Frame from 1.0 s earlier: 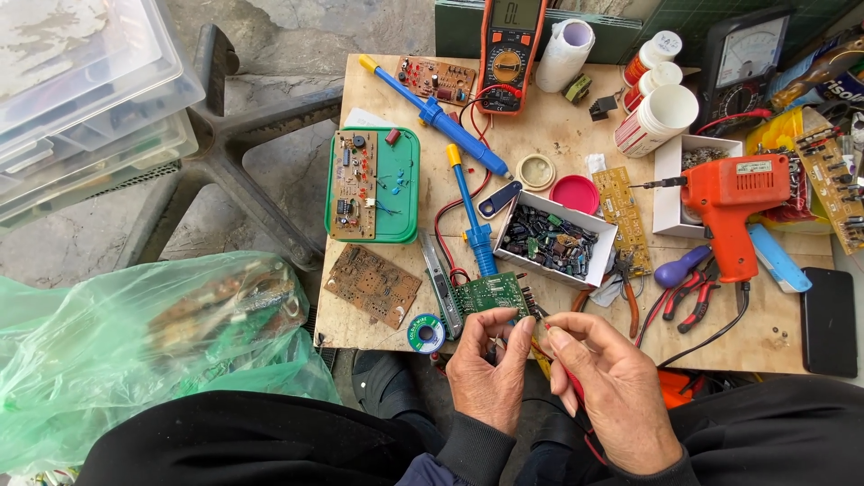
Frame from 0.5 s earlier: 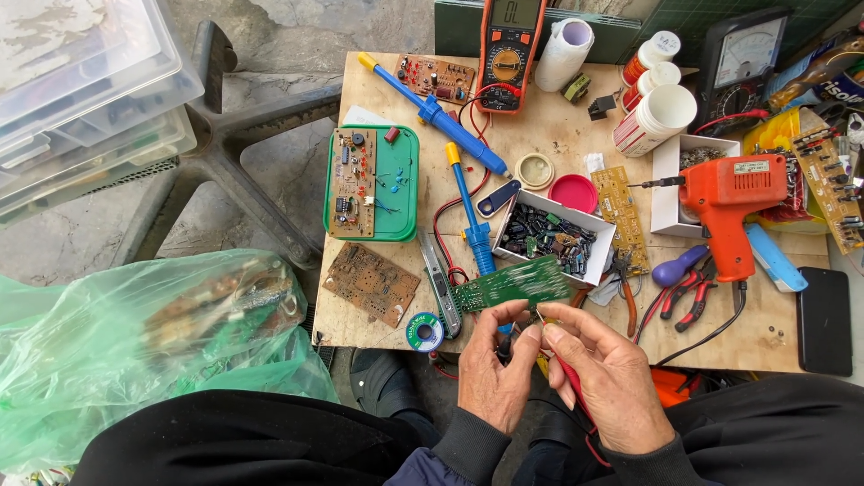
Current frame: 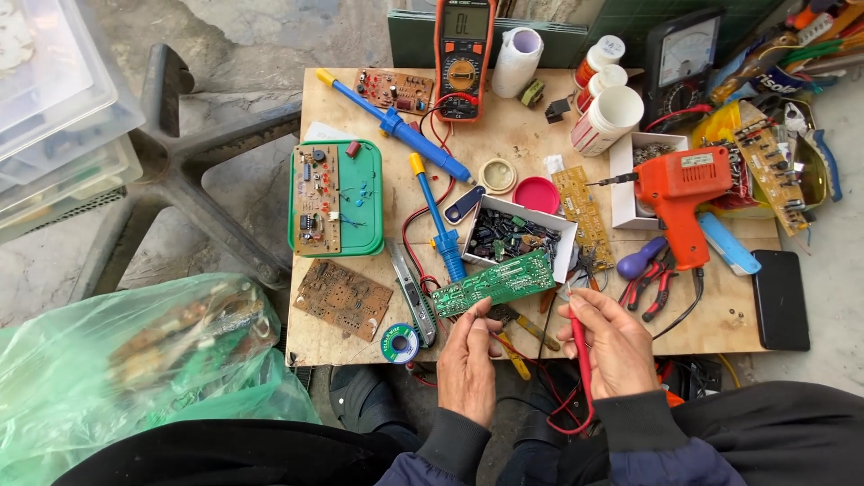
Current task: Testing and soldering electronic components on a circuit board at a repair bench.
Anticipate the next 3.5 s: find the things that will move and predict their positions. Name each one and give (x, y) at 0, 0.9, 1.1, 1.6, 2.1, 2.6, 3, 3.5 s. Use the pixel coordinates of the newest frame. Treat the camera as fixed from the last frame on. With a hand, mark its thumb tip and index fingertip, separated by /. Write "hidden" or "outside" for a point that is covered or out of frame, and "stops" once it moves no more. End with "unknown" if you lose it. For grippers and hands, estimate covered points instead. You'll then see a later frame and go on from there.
red and black multimeter test probes: (581, 344) (566, 337) (566, 338) (567, 341) (560, 347) (558, 349) (555, 352) (556, 358)
left hand: (477, 323)/(489, 301) (509, 304)/(517, 299) (516, 300)/(519, 293) (527, 293)/(532, 291) (520, 305)/(523, 302) stops
right hand: (574, 302)/(568, 292) (556, 296)/(552, 278) (554, 296)/(548, 283) (554, 301)/(548, 285) (547, 309)/(540, 294) (544, 312)/(536, 296) (540, 315)/(533, 298) (541, 320)/(532, 299)

